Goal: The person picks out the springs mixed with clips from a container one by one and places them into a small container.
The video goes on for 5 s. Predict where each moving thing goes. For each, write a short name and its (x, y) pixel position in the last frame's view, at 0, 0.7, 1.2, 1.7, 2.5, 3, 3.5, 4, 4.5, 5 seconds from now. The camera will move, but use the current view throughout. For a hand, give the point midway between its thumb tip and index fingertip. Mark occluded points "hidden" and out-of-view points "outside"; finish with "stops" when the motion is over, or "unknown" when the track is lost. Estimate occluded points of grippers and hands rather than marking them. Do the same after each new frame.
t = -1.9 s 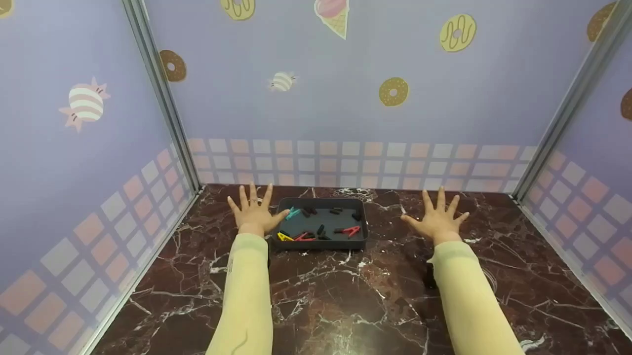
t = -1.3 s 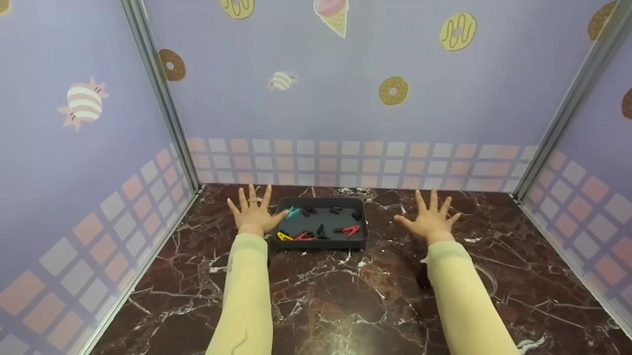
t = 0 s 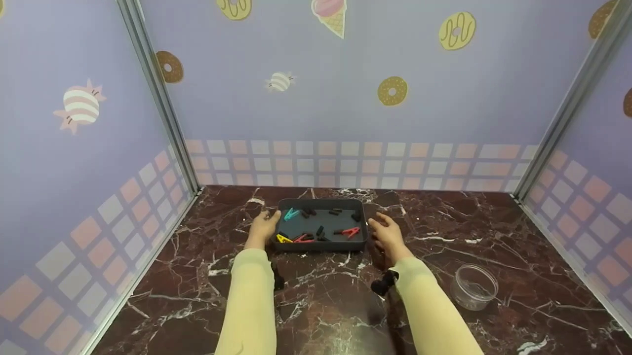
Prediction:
dark gray rectangular tray: (320, 225) (320, 225) (324, 228) (334, 233) (350, 253) (358, 266) (362, 275) (363, 280) stops
left hand: (269, 207) (270, 220) (275, 223) (283, 228) (296, 246) (301, 259) (303, 268) (303, 272) (302, 273) (305, 268)
right hand: (370, 213) (362, 221) (368, 224) (377, 231) (398, 252) (409, 267) (415, 277) stops

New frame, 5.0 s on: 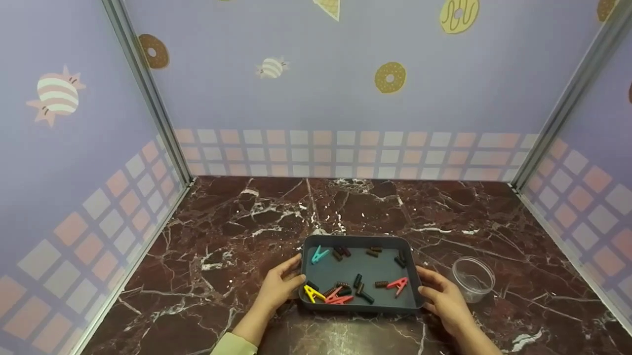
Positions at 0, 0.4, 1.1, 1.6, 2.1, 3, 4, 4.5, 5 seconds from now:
dark green spring: (367, 298) (367, 298) (367, 298) (367, 298) (367, 298) (369, 295) (370, 287) (381, 273) (414, 262)
right hand: (413, 274) (414, 274) (415, 269) (392, 266) (365, 269) (362, 294) (364, 284) (376, 269) (409, 259)

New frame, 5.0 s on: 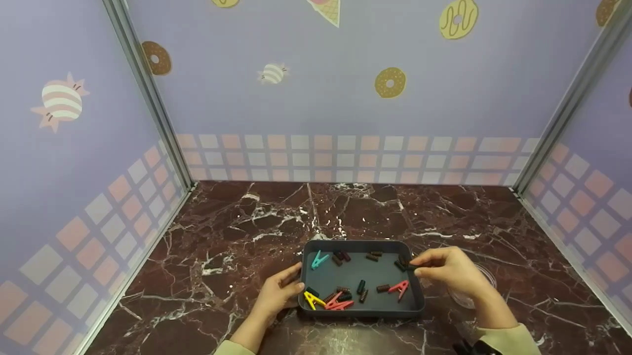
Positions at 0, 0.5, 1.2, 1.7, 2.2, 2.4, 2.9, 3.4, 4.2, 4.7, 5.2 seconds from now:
dark green spring: (413, 267) (451, 263) (470, 274) (469, 281) hidden hidden hidden hidden hidden hidden hidden
right hand: (410, 264) (448, 260) (466, 272) (467, 277) (465, 277) (465, 275) (461, 270) (453, 266) (422, 261) (397, 268) (382, 277)

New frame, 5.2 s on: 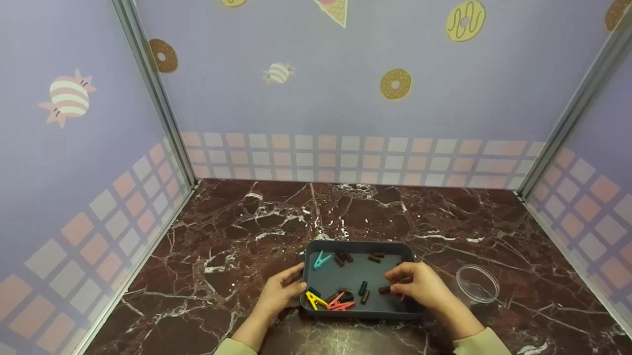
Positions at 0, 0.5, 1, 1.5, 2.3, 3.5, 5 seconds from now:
thick brown spring: (384, 290) (384, 290) (384, 291) (382, 287) (396, 279) (471, 270) hidden
right hand: (384, 278) (381, 286) (380, 287) (379, 283) (393, 277) (467, 266) (466, 276)

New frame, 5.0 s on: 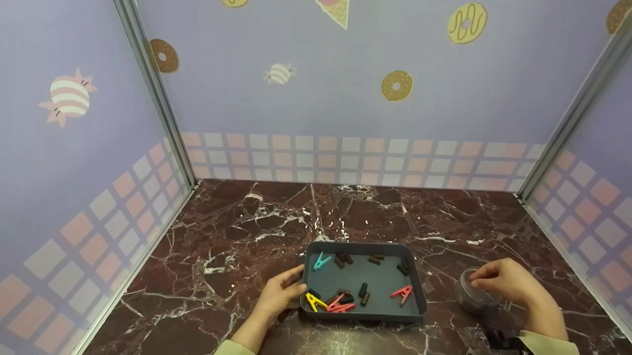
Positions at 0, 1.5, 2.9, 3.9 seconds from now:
right hand: (467, 279) (429, 269) (362, 287) (362, 296)

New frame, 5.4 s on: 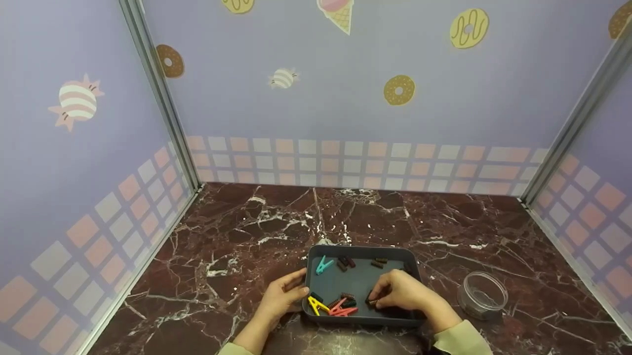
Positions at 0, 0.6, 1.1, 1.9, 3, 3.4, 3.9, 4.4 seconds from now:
thin brown spring: (373, 302) (386, 291) (409, 280) (460, 272) hidden hidden hidden hidden
right hand: (369, 298) (382, 288) (405, 278) (456, 269) (470, 280) (467, 279) (461, 273) (443, 264)

